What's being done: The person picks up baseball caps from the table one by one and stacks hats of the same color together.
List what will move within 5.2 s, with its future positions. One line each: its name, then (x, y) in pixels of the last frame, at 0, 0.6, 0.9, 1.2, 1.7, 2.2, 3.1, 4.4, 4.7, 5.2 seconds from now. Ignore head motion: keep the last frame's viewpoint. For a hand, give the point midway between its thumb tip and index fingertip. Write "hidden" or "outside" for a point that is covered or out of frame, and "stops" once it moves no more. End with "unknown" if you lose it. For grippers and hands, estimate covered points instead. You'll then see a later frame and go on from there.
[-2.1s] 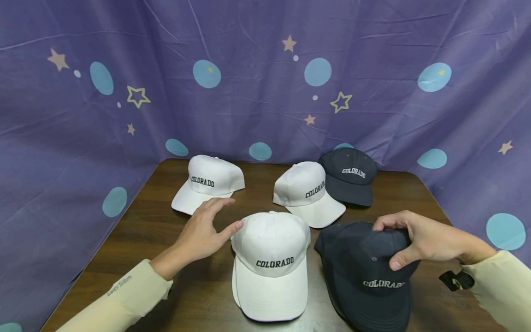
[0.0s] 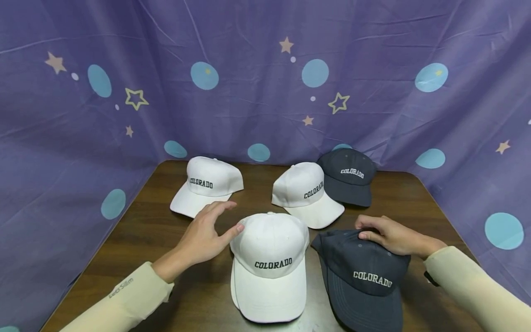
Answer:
white baseball cap: (206, 184) (206, 184) (206, 184) (206, 184) (206, 184) (206, 184) (212, 185) (210, 198) (209, 198) (199, 191)
left hand: (234, 215) (232, 215) (231, 213) (230, 210) (224, 198) (219, 185) (202, 170) (197, 180) (193, 178) (192, 169)
right hand: (353, 235) (355, 224) (362, 216) (370, 211) (381, 212) (390, 216) (394, 217) stops

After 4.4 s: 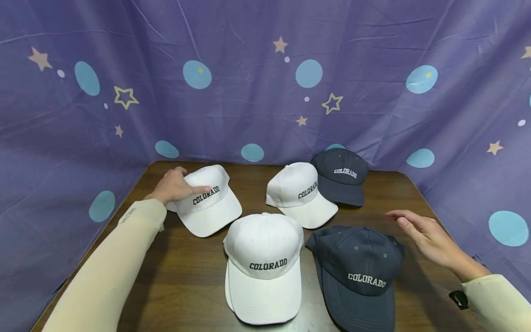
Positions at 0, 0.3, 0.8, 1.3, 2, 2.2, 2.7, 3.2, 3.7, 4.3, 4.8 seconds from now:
white baseball cap: (206, 199) (205, 199) (195, 192) (195, 178) (210, 163) (219, 169) (234, 187) (252, 214) (258, 238) (261, 257) (264, 262)
left hand: (190, 180) (185, 179) (186, 170) (183, 150) (189, 132) (198, 134) (221, 146) (246, 173) (260, 197) (266, 220) (265, 220)

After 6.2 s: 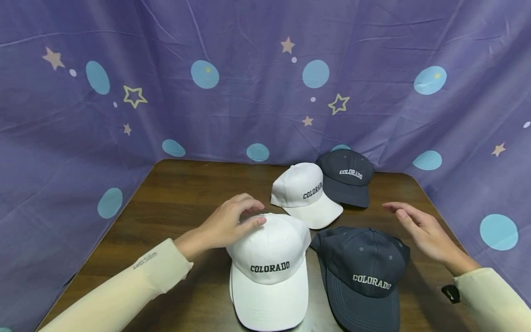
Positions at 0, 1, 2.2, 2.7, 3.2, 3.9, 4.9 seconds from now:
dark navy baseball cap: (346, 177) (346, 177) (346, 177) (345, 177) (345, 177) (345, 178) (366, 194)
left hand: (258, 215) (228, 213) (220, 218) stops
right hand: (385, 209) (374, 188) (361, 169) (356, 165) (353, 163) (343, 171) (374, 180)

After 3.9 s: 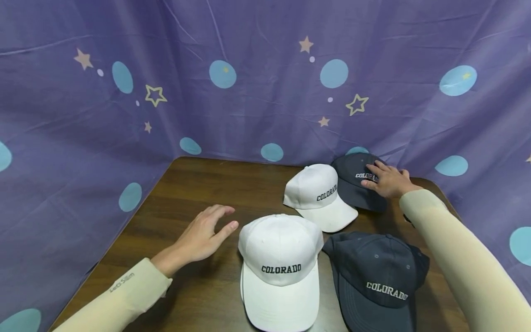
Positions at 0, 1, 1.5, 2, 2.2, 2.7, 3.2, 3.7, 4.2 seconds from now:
dark navy baseball cap: (361, 181) (383, 198) (389, 198) (395, 193) (402, 192) (410, 190) (416, 181) (410, 191) (404, 211)
right hand: (359, 173) (393, 184) (398, 178) (404, 169) (406, 166) (414, 155) (433, 140) (426, 146) (415, 165)

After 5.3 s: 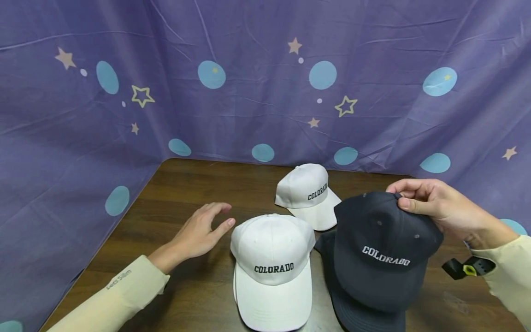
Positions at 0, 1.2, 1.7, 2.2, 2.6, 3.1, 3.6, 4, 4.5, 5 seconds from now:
dark navy baseball cap: (386, 249) (382, 276) (393, 287) (386, 281) stops
left hand: (226, 214) (227, 215) (227, 214) (228, 214) (230, 215) (228, 215) (229, 215) (230, 214) (233, 212) (241, 203)
right hand: (387, 199) (381, 232) (385, 243) (380, 237) (378, 237) (378, 240) (377, 239) (378, 236) (381, 226) (387, 222)

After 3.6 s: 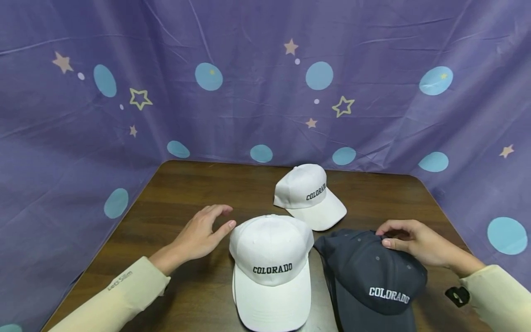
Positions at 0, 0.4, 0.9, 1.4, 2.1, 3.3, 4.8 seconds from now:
left hand: (227, 216) (228, 215) (231, 213) (239, 204) (256, 190) (281, 172) (288, 180)
right hand: (375, 239) (376, 236) (378, 225) (384, 221) (393, 224) (398, 227) (401, 227)

